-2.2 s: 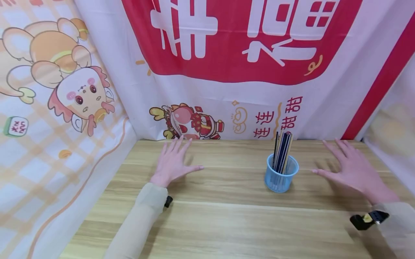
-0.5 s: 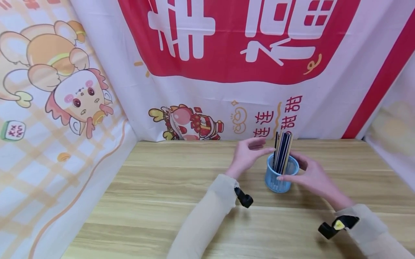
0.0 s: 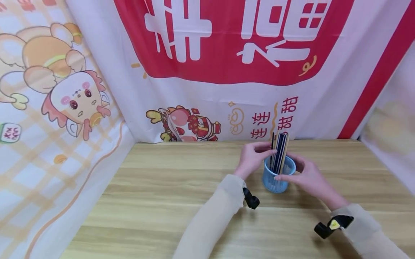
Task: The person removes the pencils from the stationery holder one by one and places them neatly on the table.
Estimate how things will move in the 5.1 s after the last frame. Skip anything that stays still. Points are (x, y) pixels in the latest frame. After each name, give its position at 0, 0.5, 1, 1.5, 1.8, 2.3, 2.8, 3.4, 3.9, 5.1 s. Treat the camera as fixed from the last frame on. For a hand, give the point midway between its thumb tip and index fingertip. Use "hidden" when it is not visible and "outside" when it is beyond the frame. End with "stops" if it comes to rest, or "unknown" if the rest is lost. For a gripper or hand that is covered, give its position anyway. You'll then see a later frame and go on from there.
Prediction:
black pencil: (272, 157) (272, 157) (270, 157) (269, 154) (268, 149) (265, 137) (255, 132) (252, 151) (249, 171) (252, 175)
left hand: (272, 147) (270, 145) (269, 143) (266, 140) (265, 135) (260, 124) (249, 120) (248, 137) (245, 154) (248, 161)

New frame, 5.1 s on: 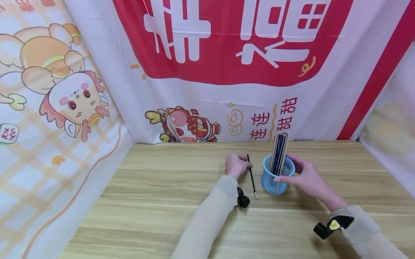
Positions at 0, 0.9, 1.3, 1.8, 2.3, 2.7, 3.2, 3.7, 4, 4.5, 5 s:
yellow wooden pencil: hidden hidden hidden hidden hidden hidden hidden (272, 158) (272, 157) (271, 155) (271, 150)
left hand: (247, 162) (248, 157) (255, 145) (270, 144) (271, 145) (271, 147) (271, 147) (271, 147) (270, 146) (269, 143) (268, 139)

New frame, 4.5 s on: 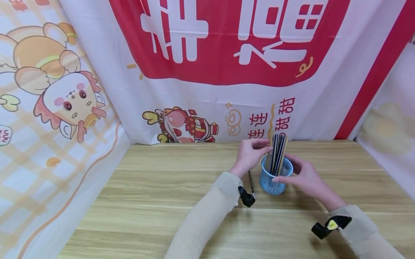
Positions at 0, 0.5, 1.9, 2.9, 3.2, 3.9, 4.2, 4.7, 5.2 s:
yellow wooden pencil: (269, 155) (269, 150) (253, 133) (240, 155) (240, 162) (240, 172) (241, 176) stops
left hand: (268, 144) (266, 139) (246, 119) (236, 139) (236, 146) (236, 157) (237, 161) stops

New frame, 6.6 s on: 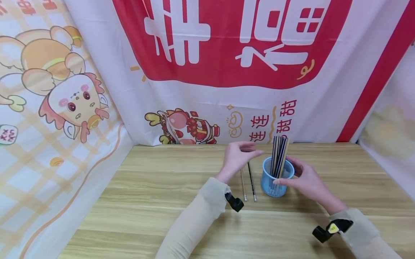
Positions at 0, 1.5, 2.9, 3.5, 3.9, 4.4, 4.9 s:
dark blue pencil: (273, 159) (273, 159) (271, 158) (270, 153) (269, 145) (265, 141) (252, 136)
left hand: (255, 147) (270, 150) (269, 147) (268, 141) (266, 134) (259, 127) (247, 124)

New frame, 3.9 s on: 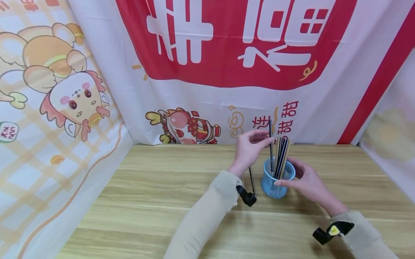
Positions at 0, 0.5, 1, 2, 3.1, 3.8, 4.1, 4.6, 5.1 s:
dark blue pencil: (271, 146) (267, 142) (253, 137) (237, 154) (235, 175) (237, 179) stops
left hand: (268, 135) (261, 128) (248, 124) (234, 140) (232, 160) (234, 165) stops

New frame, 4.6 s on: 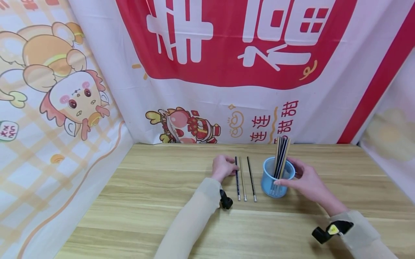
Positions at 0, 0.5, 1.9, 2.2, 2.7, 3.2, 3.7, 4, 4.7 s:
left hand: (234, 164) (233, 165) (233, 161) (238, 151) (260, 145) (272, 147) (274, 149) stops

